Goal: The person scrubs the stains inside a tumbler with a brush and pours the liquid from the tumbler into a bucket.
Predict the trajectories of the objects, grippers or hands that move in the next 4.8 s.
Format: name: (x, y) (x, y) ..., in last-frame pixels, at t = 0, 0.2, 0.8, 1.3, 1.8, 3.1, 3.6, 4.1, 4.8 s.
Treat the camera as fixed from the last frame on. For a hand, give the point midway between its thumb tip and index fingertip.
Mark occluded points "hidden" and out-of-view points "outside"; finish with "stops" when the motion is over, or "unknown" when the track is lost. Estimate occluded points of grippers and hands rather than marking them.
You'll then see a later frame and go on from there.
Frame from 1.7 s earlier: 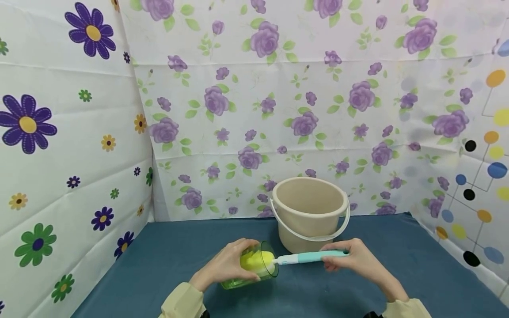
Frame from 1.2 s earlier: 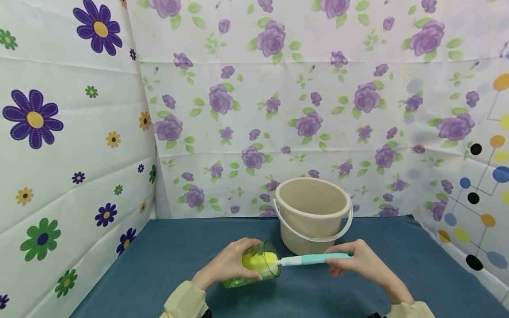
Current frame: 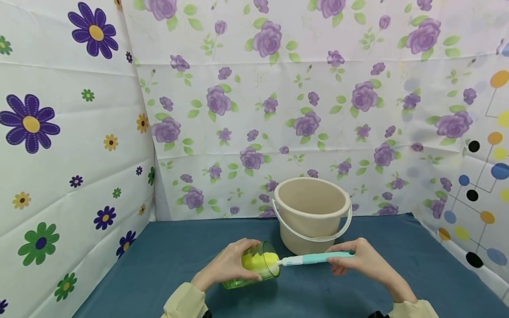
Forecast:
yellow sponge brush with teal handle: (299, 260) (299, 259) (301, 256) (305, 256) (311, 255) stops
right hand: (324, 253) (325, 253) (327, 250) (332, 249) (337, 247) (342, 248) (339, 245) stops

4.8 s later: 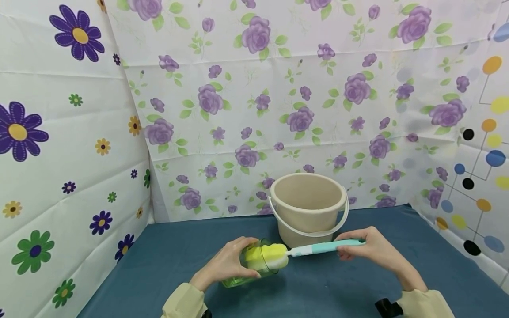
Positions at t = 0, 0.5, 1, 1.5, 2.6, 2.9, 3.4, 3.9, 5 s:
yellow sponge brush with teal handle: (308, 250) (304, 251) (306, 250) (300, 253) (295, 255) (293, 257) (290, 258) (287, 258) (284, 257)
right hand: (333, 242) (331, 242) (331, 242) (326, 245) (319, 247) (316, 250) (313, 250) (311, 250) (308, 249)

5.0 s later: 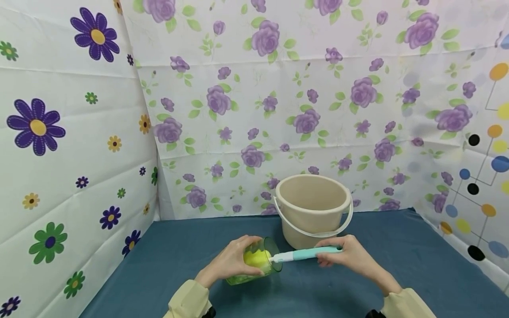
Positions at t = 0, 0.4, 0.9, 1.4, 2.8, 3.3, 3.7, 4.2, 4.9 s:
yellow sponge brush with teal handle: (289, 256) (291, 258) (291, 255) (290, 254) (301, 250) (303, 244) (304, 247) (307, 243) (306, 241)
right hand: (313, 249) (315, 251) (314, 248) (314, 246) (325, 238) (327, 235) (329, 236) (331, 233) (331, 231)

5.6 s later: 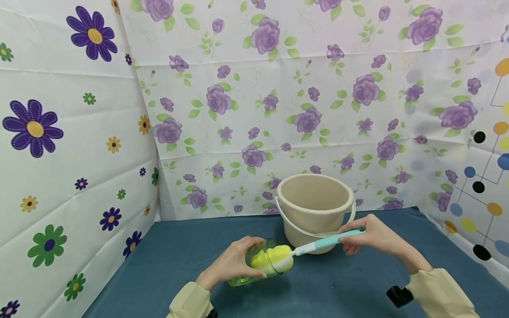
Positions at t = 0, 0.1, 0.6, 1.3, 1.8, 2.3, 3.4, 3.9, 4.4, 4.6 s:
right hand: (335, 235) (335, 234) (334, 231) (338, 233) (338, 234) (335, 232) (332, 236) (325, 236) stops

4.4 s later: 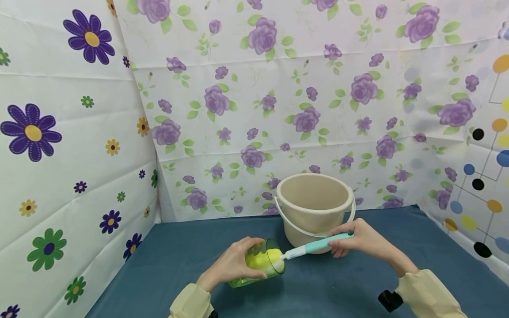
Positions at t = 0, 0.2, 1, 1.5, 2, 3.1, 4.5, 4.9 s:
yellow sponge brush with teal handle: (301, 250) (301, 250) (299, 250) (293, 250) (291, 254) (297, 248) (304, 243) (306, 249)
right hand: (324, 238) (325, 238) (321, 238) (315, 239) (314, 242) (321, 237) (328, 232) (330, 236)

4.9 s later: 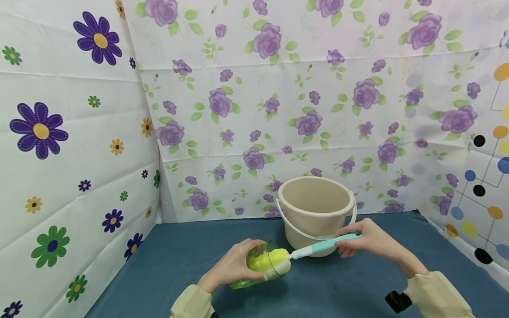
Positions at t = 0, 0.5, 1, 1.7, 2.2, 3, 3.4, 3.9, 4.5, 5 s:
yellow sponge brush with teal handle: (308, 251) (305, 246) (307, 244) (305, 249) (306, 245) (303, 252) (297, 251) (294, 253) (296, 255) (298, 249)
right hand: (332, 238) (329, 236) (331, 233) (329, 237) (329, 234) (326, 239) (319, 239) (317, 241) (318, 242) (321, 239)

